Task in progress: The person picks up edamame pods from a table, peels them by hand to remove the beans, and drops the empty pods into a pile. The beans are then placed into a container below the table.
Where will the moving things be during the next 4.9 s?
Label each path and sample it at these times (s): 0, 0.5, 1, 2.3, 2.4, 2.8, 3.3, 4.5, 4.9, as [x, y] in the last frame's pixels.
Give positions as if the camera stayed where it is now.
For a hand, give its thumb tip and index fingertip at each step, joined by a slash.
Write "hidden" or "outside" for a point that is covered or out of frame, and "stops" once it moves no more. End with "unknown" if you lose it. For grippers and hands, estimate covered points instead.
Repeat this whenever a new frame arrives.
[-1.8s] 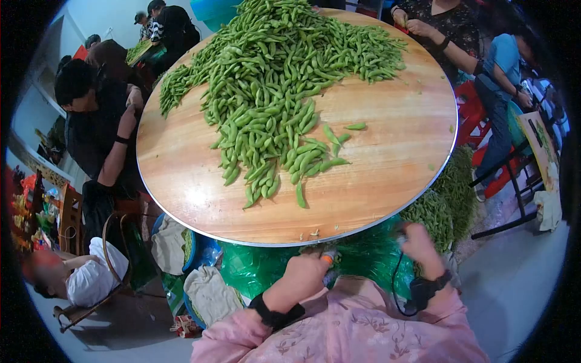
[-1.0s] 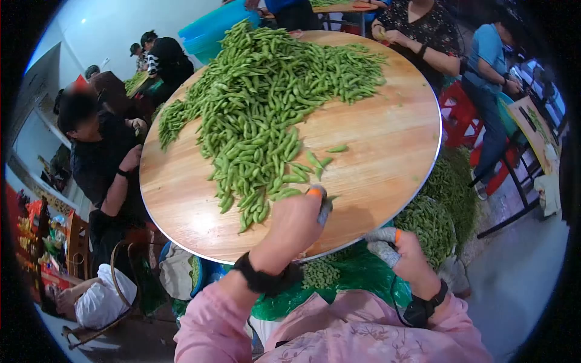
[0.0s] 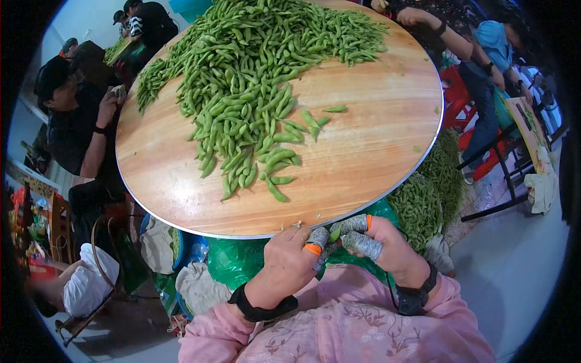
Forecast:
handful of green edamame pods: [334, 235] [334, 234] [336, 245] [326, 244] [325, 247] [338, 235] [339, 228] [331, 237] [328, 240]
left hand: [322, 249]/[321, 235] [322, 248]/[322, 242] [326, 256]/[323, 243] [325, 252]/[328, 235] [322, 249]/[328, 235] [321, 259]/[325, 237] [321, 255]/[323, 241] [328, 256]/[326, 248] [323, 257]/[321, 254]
right hand: [347, 238]/[335, 236] [342, 240]/[335, 240] [342, 251]/[335, 244] [338, 248]/[336, 244] [341, 253]/[334, 244] [353, 232]/[347, 234] [344, 247]/[332, 239] [337, 257]/[327, 252] [330, 254]/[328, 252]

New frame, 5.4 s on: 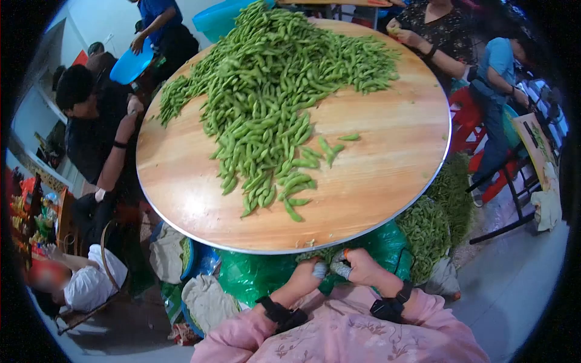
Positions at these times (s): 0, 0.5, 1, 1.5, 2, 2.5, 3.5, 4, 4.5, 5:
handful of green edamame pods: [292, 211] [292, 211] [292, 211] [297, 216] [312, 231] [330, 247] [337, 252] [334, 252] [335, 248] [341, 247]
left hand: [326, 267]/[323, 261] [325, 273]/[321, 268] [317, 261]/[321, 248] [299, 183]/[300, 179] [273, 166]/[265, 143] [329, 250]/[329, 229] [323, 273]/[332, 252] [331, 261]/[334, 251] [329, 272]/[330, 258] [326, 273]/[323, 264]
right hand: [335, 268]/[336, 265] [333, 269]/[331, 260] [419, 229]/[421, 224] [389, 249]/[385, 238] [349, 255]/[341, 238] [343, 238]/[335, 226] [345, 253]/[338, 254] [342, 257]/[334, 254] [346, 260]/[336, 255] [342, 264]/[336, 259]

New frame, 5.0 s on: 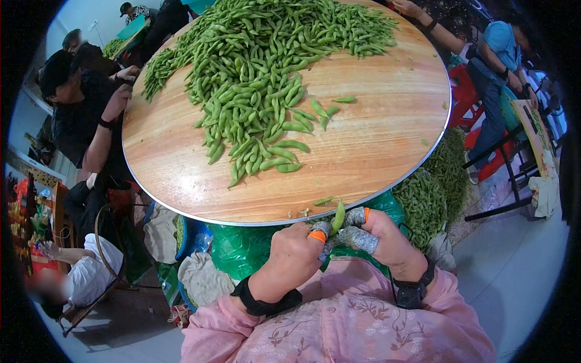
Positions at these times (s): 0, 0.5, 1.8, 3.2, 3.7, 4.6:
handful of green edamame pods: [339, 218] [339, 225] [333, 228] [332, 221] [341, 231] [352, 222]
left hand: [322, 246]/[319, 237] [333, 250]/[329, 243] [330, 243]/[338, 235] [330, 249]/[329, 231] [308, 251]/[315, 241] [336, 249]/[336, 233]
right hand: [341, 236]/[333, 230] [341, 242]/[330, 236] [347, 237]/[342, 231] [346, 244]/[340, 241] [359, 230]/[356, 229] [369, 236]/[361, 234]

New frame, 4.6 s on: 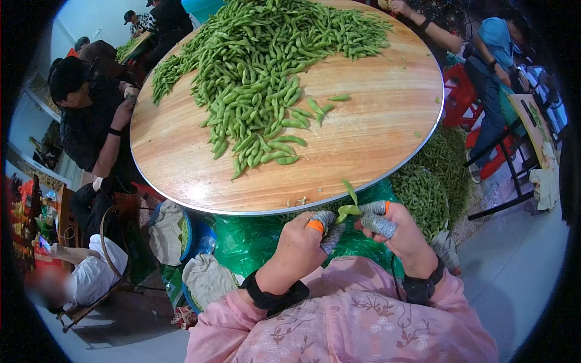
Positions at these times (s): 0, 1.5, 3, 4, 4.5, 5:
handful of green edamame pods: [348, 210] [345, 210] [344, 210] [343, 222] [348, 208] hidden
left hand: [332, 235]/[332, 218] [328, 241]/[331, 232] [332, 227]/[337, 223] [325, 212]/[338, 225] [335, 223]/[338, 218] [311, 234]/[314, 221]
right hand: [364, 221]/[356, 219] [349, 226]/[345, 229] [342, 233]/[337, 224] [361, 243]/[353, 233] [394, 195]/[392, 184] [414, 192]/[416, 183]

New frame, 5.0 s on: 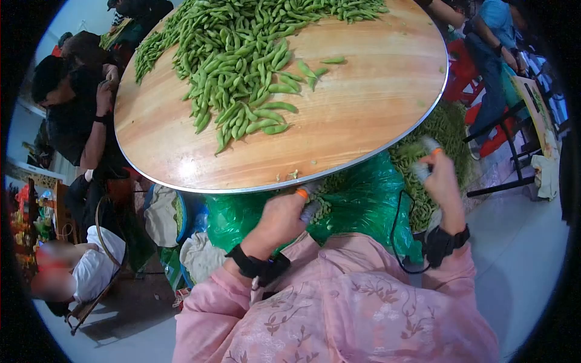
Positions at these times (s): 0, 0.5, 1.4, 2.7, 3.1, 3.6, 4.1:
green edamame pod: hidden hidden [333, 193] [336, 199] [331, 202] [331, 203] [326, 203]
left hand: [305, 212]/[309, 197] [283, 187]/[283, 167] [331, 204]/[332, 187] [318, 215]/[317, 206] [327, 210]/[324, 203] [316, 191]/[328, 207] [321, 209]/[324, 214]
right hand: [418, 166]/[420, 156] [371, 194]/[369, 186] [341, 191]/[331, 178] [345, 203]/[336, 199] [340, 203]/[336, 199] [338, 209]/[335, 203] [334, 209]/[332, 208]

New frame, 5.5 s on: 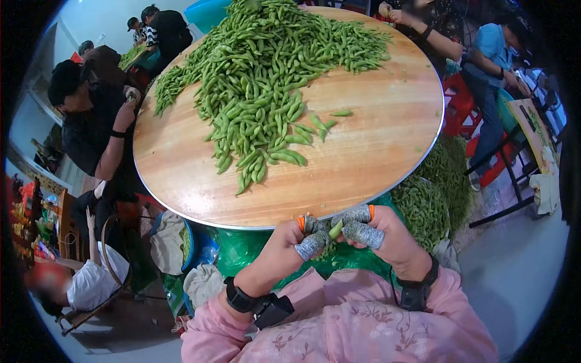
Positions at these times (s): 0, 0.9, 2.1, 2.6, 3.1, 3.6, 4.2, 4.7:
handful of green edamame pods: [284, 158] [284, 158] [284, 158] [284, 158] [284, 158] [284, 158] [289, 157] [297, 170]
left hand: [334, 236]/[338, 236] [334, 244]/[329, 231] [330, 250]/[326, 234] [327, 249]/[326, 237] [328, 236]/[332, 236] [329, 250]/[331, 245] [284, 174]/[284, 160] [287, 178]/[280, 178]
right hand: [346, 232]/[334, 228] [342, 234]/[333, 229] [351, 227]/[347, 229] [336, 239]/[327, 234] [338, 236]/[330, 230] [337, 245]/[331, 240] [424, 207]/[425, 200] [366, 219]/[361, 205]

